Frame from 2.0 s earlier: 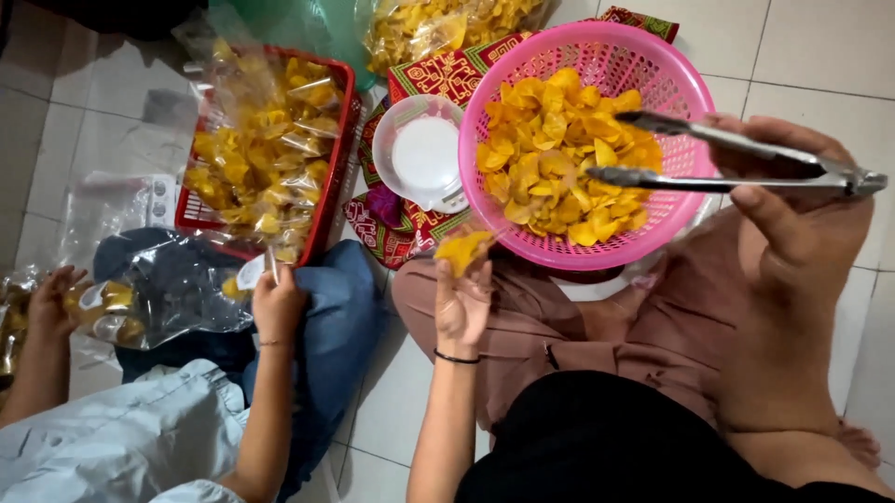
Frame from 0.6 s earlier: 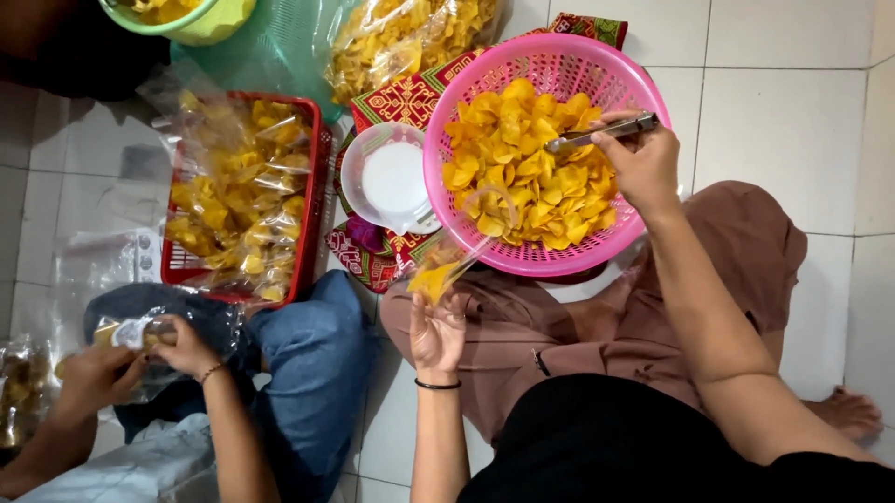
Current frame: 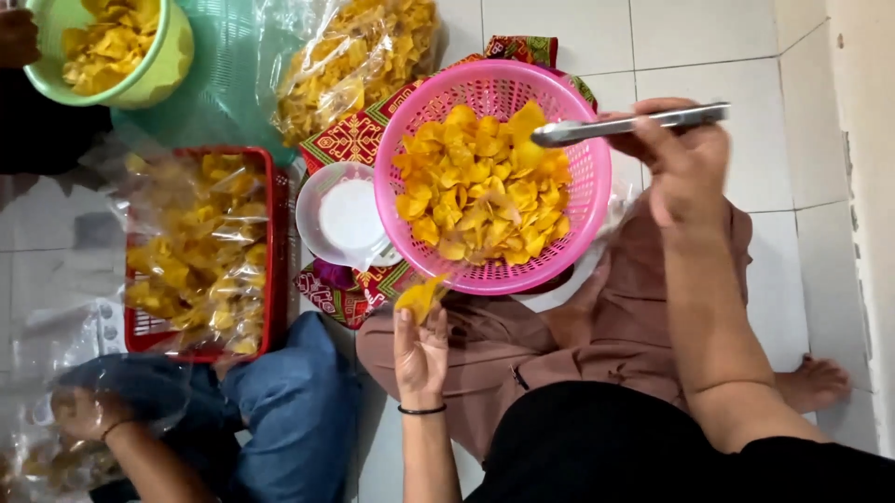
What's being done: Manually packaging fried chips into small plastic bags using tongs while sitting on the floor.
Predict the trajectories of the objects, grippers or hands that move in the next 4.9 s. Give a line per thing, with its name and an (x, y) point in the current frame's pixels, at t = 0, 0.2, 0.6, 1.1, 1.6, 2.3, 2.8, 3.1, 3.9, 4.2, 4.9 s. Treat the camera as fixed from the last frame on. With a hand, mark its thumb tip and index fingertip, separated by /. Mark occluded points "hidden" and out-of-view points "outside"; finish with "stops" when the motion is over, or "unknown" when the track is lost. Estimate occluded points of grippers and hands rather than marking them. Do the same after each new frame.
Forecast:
metal tongs: (629, 124) (672, 132) (652, 145) (627, 169) (640, 185) (569, 201) (546, 216) (538, 221) (543, 216) (536, 229) (520, 148)
small clear plastic bag with chips: (436, 282) (446, 265) (457, 258) (465, 246) (479, 258) (472, 235) (469, 239) (452, 251) (406, 276) (405, 275) (406, 284)
long yellow fried chip: (524, 133) (548, 135) (526, 151) (492, 212) (487, 249) (464, 241) (445, 258) hidden hidden hidden hidden
left hand: (404, 316)/(409, 299) (410, 303)/(414, 294) (424, 295)/(433, 277) (426, 292)/(436, 272) (430, 300)/(433, 280) (447, 296)/(433, 263) (432, 290)/(428, 258) (409, 284)/(418, 257) (362, 294)/(374, 272) stops
right hand: (640, 122)/(646, 110) (696, 132)/(697, 109) (675, 151)/(679, 122) (638, 191)/(649, 143) (642, 214)/(643, 169) (583, 222)/(583, 186) (551, 226)/(551, 193) (534, 228)/(535, 195) (543, 229)/(538, 187) (526, 240)/(517, 198) (511, 165)/(516, 135)

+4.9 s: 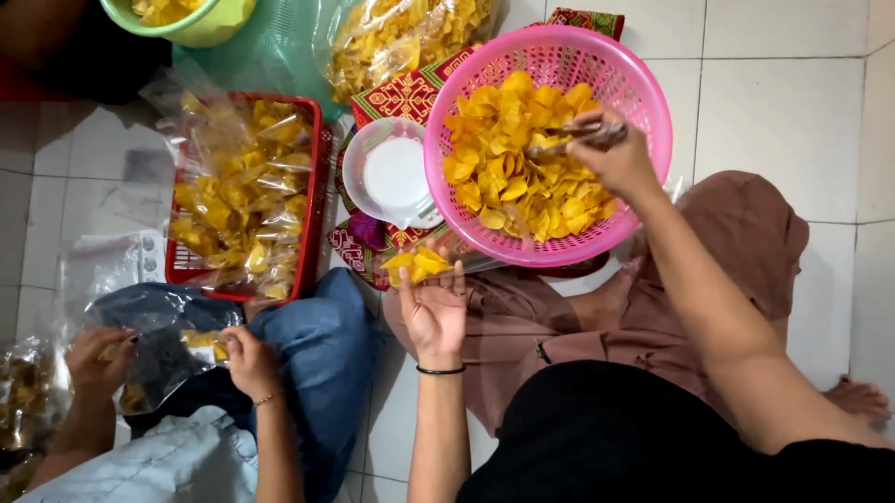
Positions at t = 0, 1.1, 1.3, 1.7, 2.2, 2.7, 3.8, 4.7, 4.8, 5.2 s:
metal tongs: (579, 137) (619, 77) (640, 92) (658, 113) (659, 167) (609, 187) (562, 218) (552, 224) stops
small clear plastic bag with chips: (445, 258) (449, 259) (450, 254) (448, 250) (448, 244) (465, 242) (488, 236) stops
round yellow fried chip: hidden (531, 77) (542, 92) (537, 118) (526, 196) (499, 224) (477, 235) stops
left hand: (401, 269)/(415, 248) (413, 274)/(427, 250) (410, 270)/(429, 245) (409, 267)/(419, 248) (408, 269)/(422, 250) (426, 264)/(432, 238) (454, 255)/(452, 238) (471, 255)/(462, 244) (470, 253)/(460, 242) (463, 251)/(456, 241)
right hand: (567, 153)/(577, 122) (610, 80)/(617, 65) (631, 97)/(644, 78) (663, 118)/(677, 98) (660, 184)/(667, 152) (615, 199)/(612, 171) (558, 229)/(561, 193) (556, 233)/(561, 205) stops

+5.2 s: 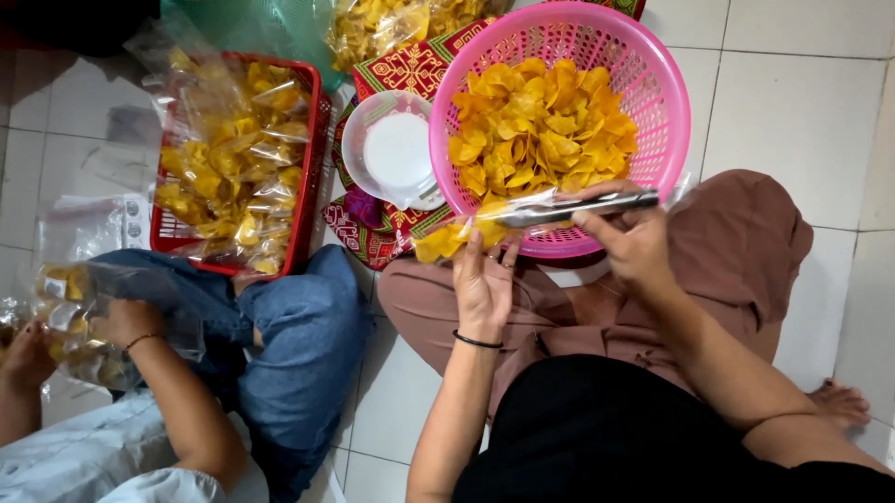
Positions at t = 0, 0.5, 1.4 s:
metal tongs: (571, 210) (610, 205) (711, 179)
small clear plastic bag with chips: (499, 224) (499, 210) (487, 209)
round yellow fried chip: (491, 222) (510, 203) hidden
left hand: (472, 233)/(465, 222) (453, 235)/(466, 210) (450, 230)/(481, 199)
right hand: (571, 217)/(581, 196) (588, 205)/(606, 195) (707, 191)/(729, 151)

